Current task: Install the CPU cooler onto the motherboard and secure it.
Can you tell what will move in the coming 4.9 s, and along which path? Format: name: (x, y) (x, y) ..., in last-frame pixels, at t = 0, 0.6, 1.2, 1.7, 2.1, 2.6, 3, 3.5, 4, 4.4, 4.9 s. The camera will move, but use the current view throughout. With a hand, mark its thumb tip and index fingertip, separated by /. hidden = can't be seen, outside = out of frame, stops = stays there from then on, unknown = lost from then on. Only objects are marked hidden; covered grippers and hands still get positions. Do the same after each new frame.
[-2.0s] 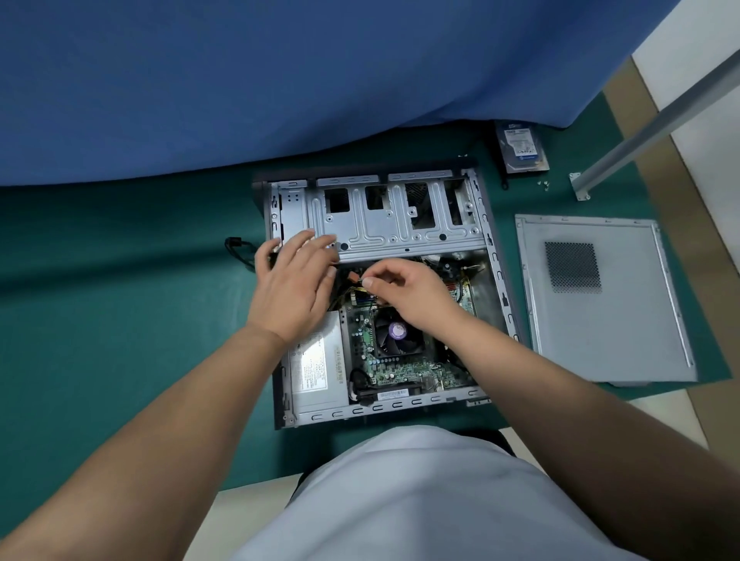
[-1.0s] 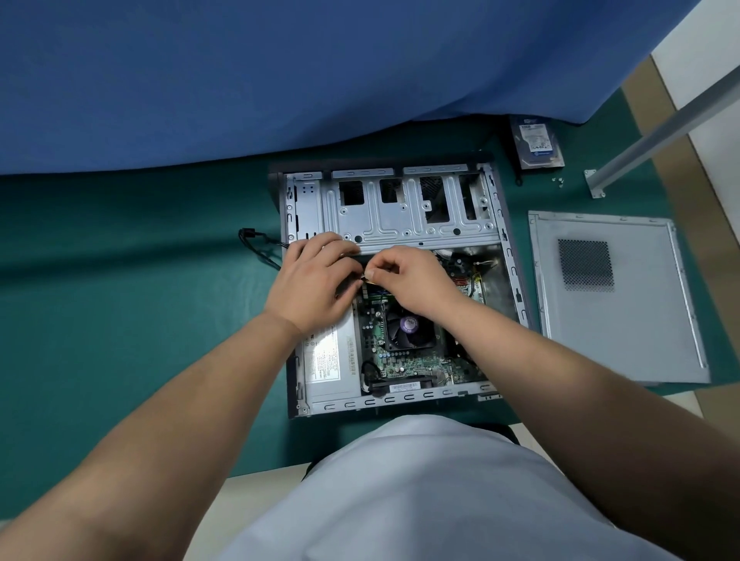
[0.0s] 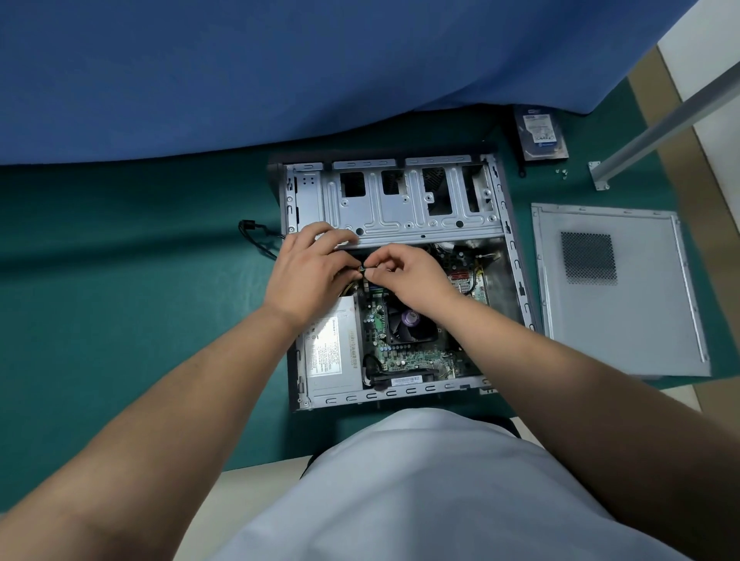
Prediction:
CPU fan cable with small connector: (362, 270) (373, 280) (368, 295) (367, 296) (366, 296) (365, 298) (366, 297) (363, 295) hidden hidden hidden
left hand: (356, 273)/(354, 264) (339, 260)/(343, 236) (332, 256)/(339, 230) (334, 256)/(338, 231) (336, 256)/(338, 231) (337, 256)/(338, 231) (337, 257)/(339, 232) (337, 258)/(340, 233) (339, 260)/(342, 233) (341, 260)/(343, 234) (301, 231)/(274, 235)
right hand: (367, 273)/(368, 269) (375, 281)/(375, 287) (370, 297)/(368, 301) (372, 296)/(369, 301) (372, 297)/(369, 301) (371, 300)/(372, 298) (372, 299)/(370, 298) (367, 302)/(364, 283) (397, 341)/(395, 279) (399, 344)/(396, 281) (471, 270)/(476, 237)

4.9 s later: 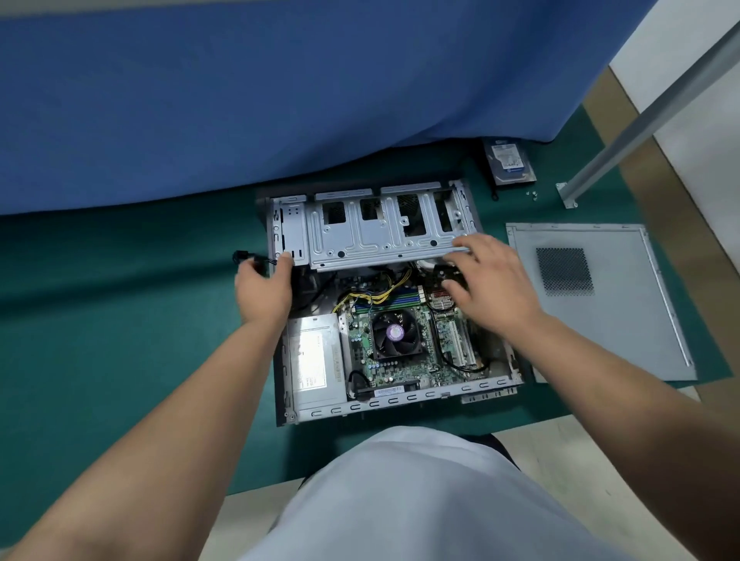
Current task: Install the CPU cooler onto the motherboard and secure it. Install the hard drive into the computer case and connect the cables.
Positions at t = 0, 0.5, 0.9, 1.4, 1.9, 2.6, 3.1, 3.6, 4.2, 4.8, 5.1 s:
black power supply cable: (254, 259) (307, 228) (279, 225) (225, 243) (233, 226) (230, 244) (228, 258) stops
hard drive: (509, 162) (509, 162) (509, 162) (509, 162) (509, 162) (506, 155) (517, 171) (508, 181) (409, 271) (434, 318) (448, 303)
left hand: (286, 256)/(263, 261) (318, 253)/(319, 244) (285, 255)/(282, 244) (250, 242)/(238, 235) (290, 207)/(266, 195) (385, 184)/(370, 183) (388, 183)/(372, 185) (422, 195)/(423, 182) (383, 265)/(393, 271) (418, 292)/(422, 297) (427, 280)/(437, 286)
right hand: (446, 284)/(448, 254) (453, 275)/(446, 246) (454, 273)/(446, 249) (470, 238)/(456, 237) (509, 198)/(506, 197) (485, 174)/(511, 170) (504, 188)/(523, 193) (500, 210)/(527, 222) (451, 271)/(434, 273) (453, 353)/(440, 323) (463, 338)/(450, 310)

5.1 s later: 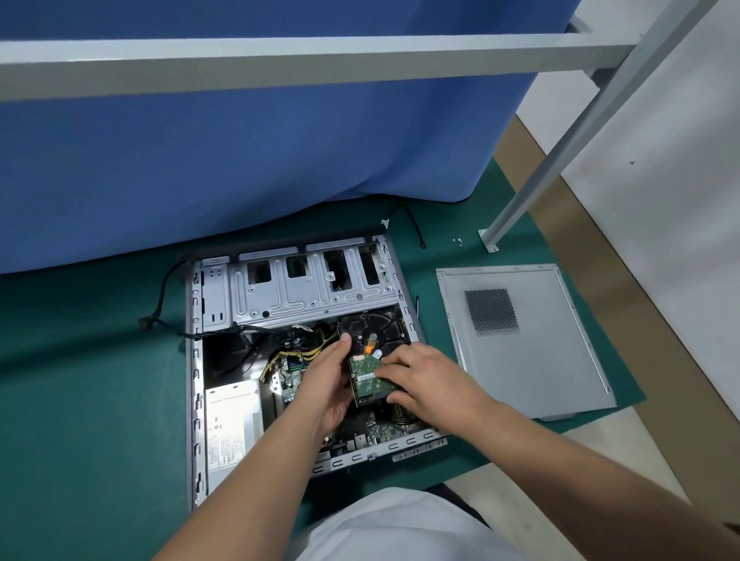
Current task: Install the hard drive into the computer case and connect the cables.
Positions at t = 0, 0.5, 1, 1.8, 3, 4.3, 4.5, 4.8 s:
hard drive: (372, 357) (371, 337) (368, 331) (351, 279) (351, 277) hidden hidden hidden
small silver screw: hidden (458, 239) (458, 239) (458, 239) (458, 239) (461, 242) (463, 241) (418, 239)
left hand: (352, 336)/(364, 340) (351, 321)/(364, 327) (351, 320)/(358, 324) (350, 319)/(353, 320) (353, 326)/(354, 286) (384, 237)/(380, 232) (387, 238)/(381, 234) (395, 232)/(394, 227)
right hand: (388, 393)/(375, 365) (386, 364)/(375, 341) (380, 357)/(372, 338) (369, 316)/(372, 290) (378, 322)/(369, 291) (462, 248)/(460, 252) (454, 249)/(453, 249) (414, 248)/(415, 244)

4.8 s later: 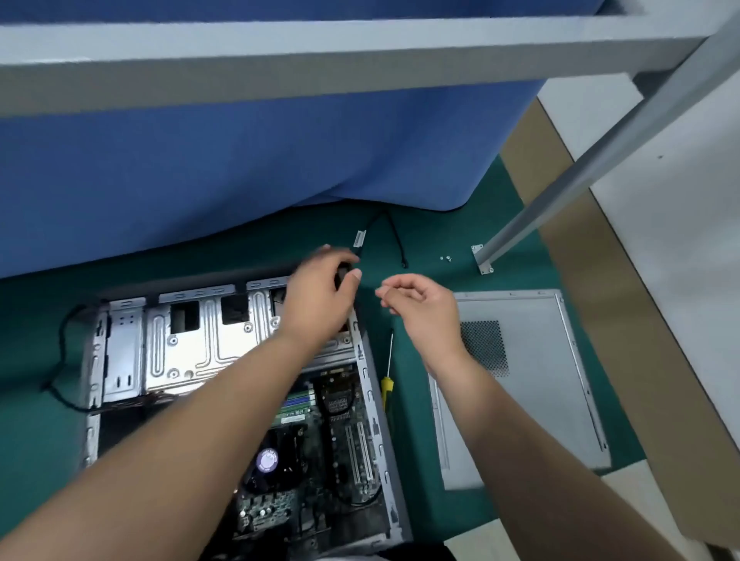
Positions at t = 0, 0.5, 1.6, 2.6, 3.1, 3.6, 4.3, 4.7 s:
small silver screw: (380, 293) (332, 356) (315, 342) (240, 377) (254, 393) (259, 383) (260, 379) (288, 341)
yellow and green screwdriver: (387, 384) (387, 384) (390, 381) (335, 407) (344, 384) (347, 379) (341, 379) (360, 346)
left hand: (357, 272)/(359, 261) (329, 361)/(334, 352) (305, 344)/(309, 338) (244, 378)/(253, 371) (256, 390)/(259, 379) (259, 387)/(270, 369) (262, 384)/(277, 374) (257, 373)/(260, 362)
right hand: (381, 292)/(382, 288) (331, 358)/(343, 347) (400, 387)/(400, 396) (367, 417)/(368, 395) (388, 370)/(400, 352) (392, 365)/(401, 354) (377, 375)/(399, 351) (393, 340)/(424, 318)

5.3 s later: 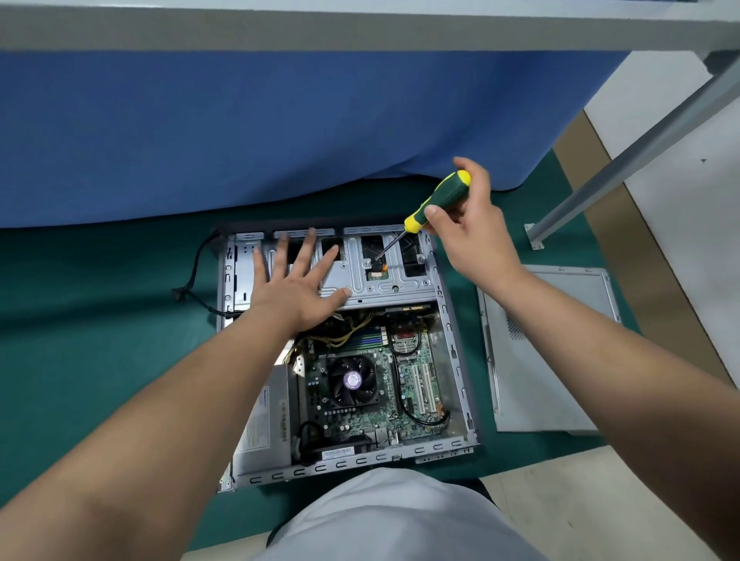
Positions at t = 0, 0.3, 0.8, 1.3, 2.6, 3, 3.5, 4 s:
yellow and green screwdriver: (414, 223) (406, 222) (391, 223) (370, 224) (384, 228) (383, 231) (386, 232) (381, 229)
left hand: (351, 288)/(333, 245) (352, 290)/(333, 248) (352, 289)/(333, 249) (352, 289)/(333, 249) (389, 317)/(349, 245) (385, 312)/(349, 246) stops
right hand: (432, 208)/(454, 164) (423, 207)/(442, 163) (399, 210)/(409, 153) (369, 185)/(376, 173) (386, 200)/(371, 195) (377, 201)/(367, 189) (380, 219)/(363, 204) (386, 211)/(370, 202)

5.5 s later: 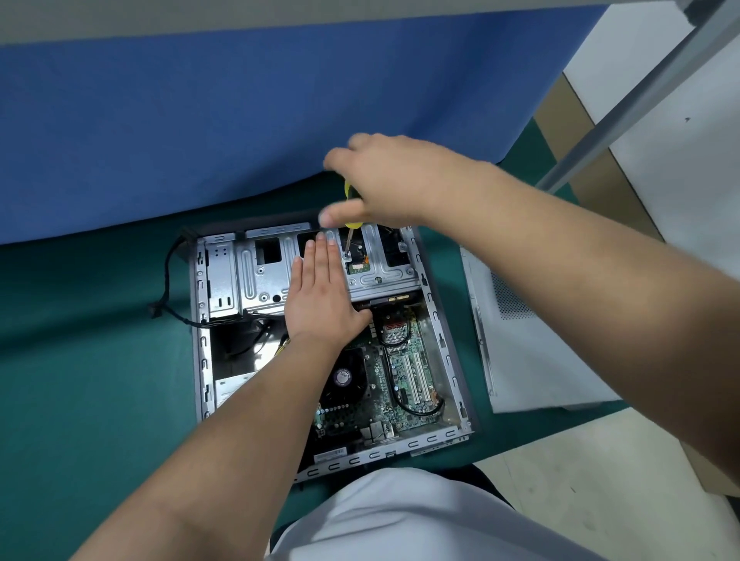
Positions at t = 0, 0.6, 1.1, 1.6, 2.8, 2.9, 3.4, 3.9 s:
small silver screw: hidden hidden hidden hidden (487, 212) (485, 215) (476, 221) (419, 239)
yellow and green screwdriver: (353, 221) (351, 222) (351, 219) (384, 211) (499, 205) (496, 207) (490, 216) (452, 234)
left hand: (370, 304)/(325, 239) (370, 304)/(326, 240) (371, 304)/(327, 240) (371, 269)/(351, 247) (398, 207)/(379, 213) (398, 207)/(379, 213) (396, 207)/(378, 216) (412, 234)/(418, 234)
right hand: (327, 210)/(350, 188) (340, 191)/(358, 182) (345, 196)/(340, 187) (407, 191)/(410, 181) (488, 209)/(484, 210) (487, 210)/(483, 212) (479, 216)/(477, 225) (421, 250)/(424, 247)

